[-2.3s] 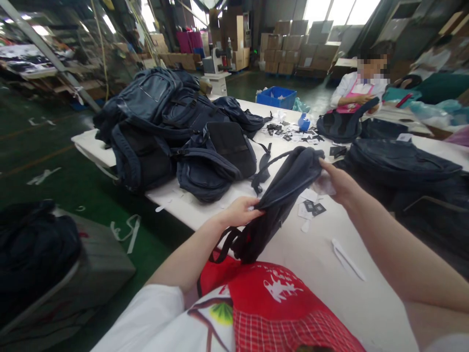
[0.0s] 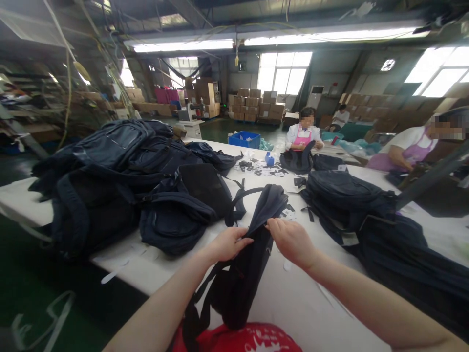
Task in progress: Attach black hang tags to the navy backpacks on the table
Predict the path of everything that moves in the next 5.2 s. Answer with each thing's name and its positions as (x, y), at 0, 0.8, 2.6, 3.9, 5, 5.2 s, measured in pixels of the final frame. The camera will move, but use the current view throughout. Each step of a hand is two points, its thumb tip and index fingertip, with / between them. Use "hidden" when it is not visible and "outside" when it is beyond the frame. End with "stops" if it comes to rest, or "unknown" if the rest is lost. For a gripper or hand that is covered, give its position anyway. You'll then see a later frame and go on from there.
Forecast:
navy backpack: (251, 254) (249, 256) (249, 264) (215, 265) (255, 259) (261, 258)
crumpled white plastic scrap: hidden hidden (227, 226) (212, 231) (177, 283) (186, 283)
left hand: (251, 240)/(244, 247) (251, 240)/(250, 244) (232, 237)/(235, 239) (219, 224)/(222, 225) (191, 252)/(193, 247) (202, 251)/(205, 246)
right hand: (271, 224)/(274, 229) (300, 211)/(302, 213) (254, 255)/(251, 254) (238, 227)/(234, 221) (300, 236)/(297, 228) (304, 237)/(304, 218)

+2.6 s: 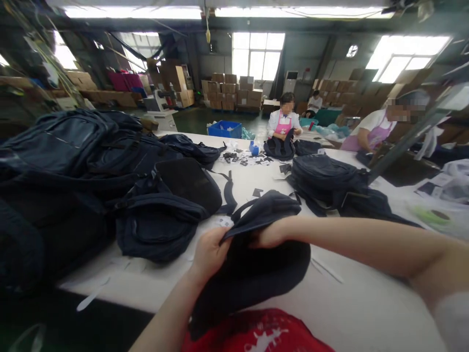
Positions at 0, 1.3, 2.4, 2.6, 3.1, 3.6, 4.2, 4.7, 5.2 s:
navy backpack: (253, 259) (217, 268) (256, 251) (262, 249) (263, 255) (269, 263) (261, 264) (267, 264) (266, 267)
crumpled white plastic scrap: (224, 224) (209, 232) (174, 293) (186, 292) (186, 281) (183, 294) (205, 278) (221, 266) (228, 261)
left hand: (231, 235)/(234, 236) (215, 224)/(219, 224) (186, 257)/(186, 251) (198, 254)/(201, 248) (192, 246)/(190, 240) (211, 291)/(212, 261) (230, 257)/(224, 258) (232, 237)/(231, 233) (231, 265)/(235, 254)
right hand: (258, 250)/(253, 249) (236, 223)/(230, 217) (295, 221)/(291, 214) (300, 221)/(298, 203) (284, 229)/(287, 215) (310, 225)/(310, 217) (300, 231)/(302, 220) (259, 256)/(252, 242) (256, 266)/(250, 255)

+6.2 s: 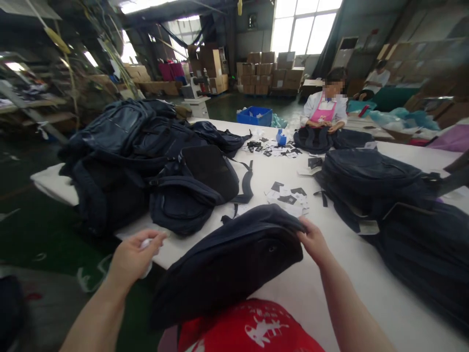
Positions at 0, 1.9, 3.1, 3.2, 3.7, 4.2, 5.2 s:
navy backpack: (231, 264) (179, 251) (220, 282) (217, 287) (205, 290) (203, 290) (200, 293)
bunch of black and white hang tags: hidden (248, 217) (254, 252) (252, 272) (237, 241) (232, 240) (237, 236)
crumpled white plastic scrap: hidden (126, 267) (219, 275) (222, 280) (209, 273) (209, 269) (209, 275)
right hand: (291, 228)/(289, 228) (251, 210)/(251, 214) (263, 231)/(266, 228) (247, 233)/(251, 230) (247, 263)/(251, 242) (254, 260)/(250, 257) (251, 259)/(248, 233)

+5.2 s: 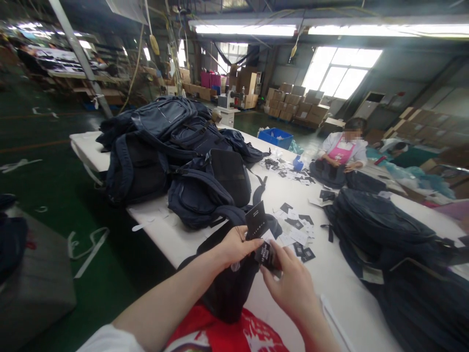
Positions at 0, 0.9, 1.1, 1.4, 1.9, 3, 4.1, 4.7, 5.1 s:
navy backpack: (226, 279) (224, 278) (225, 278) (226, 278) (223, 280) (221, 281) (220, 281) (225, 274) (233, 270)
bunch of black and white hang tags: (262, 240) (261, 238) (262, 238) (265, 239) (264, 247) (266, 248) (262, 263) (261, 270) (274, 266)
crumpled white plastic scrap: (235, 266) (231, 263) (229, 267) (231, 266) (231, 270) (232, 270) (231, 272) (235, 277) (238, 280)
left hand: (269, 241)/(259, 243) (266, 244)/(260, 240) (265, 263)/(264, 242) (267, 251)/(261, 242) (267, 257)/(261, 244) (264, 251)/(260, 243) (261, 253)/(258, 246) (269, 251)/(262, 248) (278, 275)/(268, 257)
right hand: (268, 265)/(270, 240) (265, 260)/(270, 243) (268, 255)/(272, 250) (268, 256)/(272, 252) (270, 253)/(271, 263) (273, 254)/(277, 263) (269, 236)/(271, 227) (278, 259)/(281, 262) (283, 231)/(289, 251)

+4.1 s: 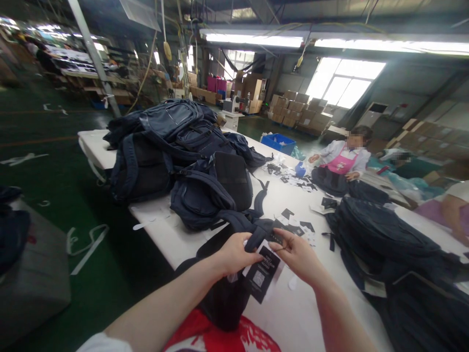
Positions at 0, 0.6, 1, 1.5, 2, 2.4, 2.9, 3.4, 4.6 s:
navy backpack: (221, 286) (226, 279) (234, 275) (232, 277) (236, 276) (236, 275) (240, 266) (236, 268) (236, 271)
bunch of black and white hang tags: (264, 269) (263, 276) (277, 272) (299, 279) (300, 292) (307, 294) (309, 285) (302, 273) (280, 266)
crumpled white plastic scrap: (233, 277) (237, 282) (240, 285) (239, 282) (245, 286) (249, 292) (251, 294) (249, 290) (245, 284)
left hand: (263, 258)/(261, 252) (272, 257)/(264, 254) (280, 282)/(270, 263) (277, 271)/(268, 256) (284, 283)/(277, 260) (281, 268)/(273, 257) (277, 262)/(272, 259) (278, 261)/(274, 254) (275, 252)/(273, 259)
right hand: (272, 241)/(273, 233) (280, 265)/(283, 269) (286, 237)/(292, 257) (335, 244)/(295, 241) (339, 252)/(300, 258) (346, 258)/(305, 254) (336, 258)/(315, 258) (321, 259)/(321, 238) (286, 253)/(291, 251)

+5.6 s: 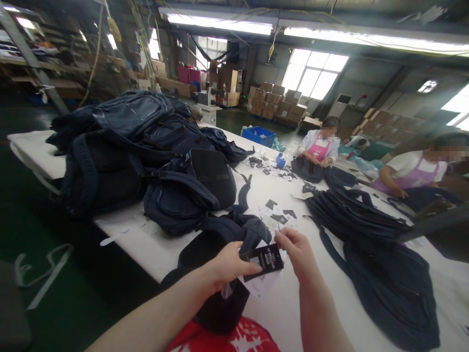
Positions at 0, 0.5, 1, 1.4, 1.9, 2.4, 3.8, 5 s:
navy backpack: (218, 274) (215, 274) (217, 272) (219, 271) (219, 274) (218, 271) (234, 258) (244, 252)
bunch of black and white hang tags: (263, 262) (265, 258) (263, 260) (264, 259) (264, 260) (295, 282) (268, 284) (284, 304)
crumpled white plastic scrap: (226, 290) (226, 291) (225, 290) (225, 289) (225, 290) (219, 291) (212, 288) (231, 286)
left hand: (266, 271)/(260, 255) (265, 268)/(256, 254) (263, 266)/(257, 253) (265, 267)/(258, 253) (265, 269)/(258, 256) (251, 251)/(250, 264) (249, 268)/(242, 270) (252, 258)/(257, 263)
right hand: (275, 232)/(278, 245) (293, 232)/(291, 242) (290, 234)/(283, 238) (316, 230)/(309, 237) (289, 232)/(297, 213) (312, 234)/(295, 219) (251, 289)/(274, 253) (287, 300)/(283, 301)

